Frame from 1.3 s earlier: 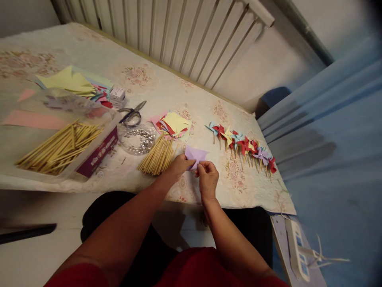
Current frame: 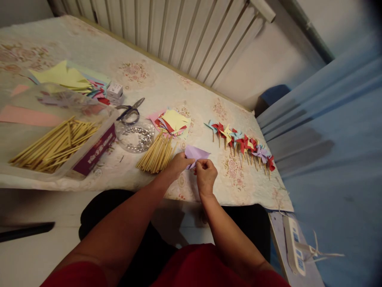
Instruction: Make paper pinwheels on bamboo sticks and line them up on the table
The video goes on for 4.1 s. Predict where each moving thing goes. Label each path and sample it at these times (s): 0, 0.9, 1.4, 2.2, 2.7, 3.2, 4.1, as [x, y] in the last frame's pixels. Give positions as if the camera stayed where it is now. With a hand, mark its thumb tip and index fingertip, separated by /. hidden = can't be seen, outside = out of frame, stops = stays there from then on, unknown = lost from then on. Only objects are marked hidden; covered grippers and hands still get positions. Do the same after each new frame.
purple paper pinwheel: [196, 155] [200, 160] [200, 162] [204, 158] [199, 157] [198, 157] [196, 157]
right hand: [198, 162]/[197, 163] [204, 161]/[202, 163] [199, 165]/[200, 163] [204, 160]/[204, 157] [197, 160]/[198, 158] [197, 160]/[198, 158] [206, 167]/[203, 164]

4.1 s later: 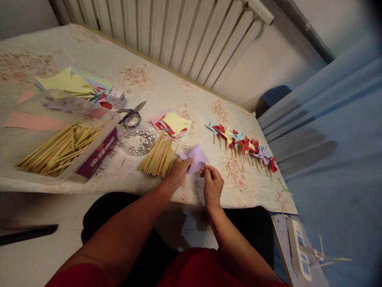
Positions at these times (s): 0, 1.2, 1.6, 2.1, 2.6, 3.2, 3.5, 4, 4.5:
left hand: [195, 159]/[192, 161] [200, 162]/[197, 164] stops

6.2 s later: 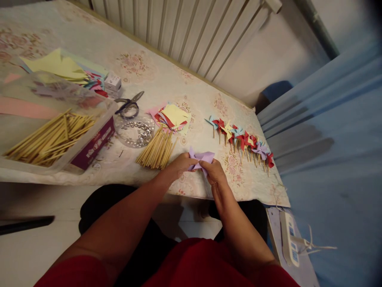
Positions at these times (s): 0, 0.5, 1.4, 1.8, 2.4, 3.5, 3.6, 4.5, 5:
right hand: [200, 162]/[200, 159] [205, 159]/[206, 158] [208, 157]/[211, 160] [208, 159]/[210, 161] [215, 155]/[211, 159] [210, 156]/[212, 158] [210, 157]/[212, 159] [206, 159]/[207, 155] [207, 161]/[207, 158]

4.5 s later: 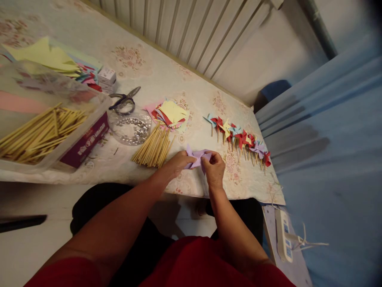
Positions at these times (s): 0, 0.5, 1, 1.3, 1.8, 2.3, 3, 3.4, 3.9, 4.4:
right hand: [204, 157]/[205, 154] [205, 159]/[205, 157] [204, 160]/[201, 158] [202, 161]/[199, 159] [202, 163]/[196, 159] [201, 162]/[195, 160] [203, 163]/[196, 160] [212, 157]/[207, 160] [201, 160]/[202, 163] [201, 160]/[202, 165]

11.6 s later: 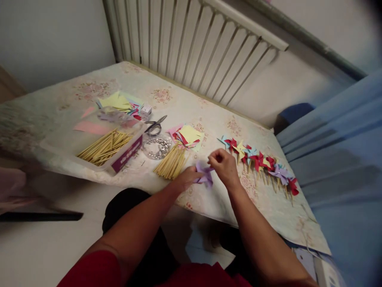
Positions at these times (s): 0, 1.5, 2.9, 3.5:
purple paper pinwheel: hidden [205, 182] [205, 182] [228, 202]
right hand: [211, 158]/[211, 160] [234, 200]/[230, 200] [236, 200]/[232, 198] [249, 204]/[244, 202]

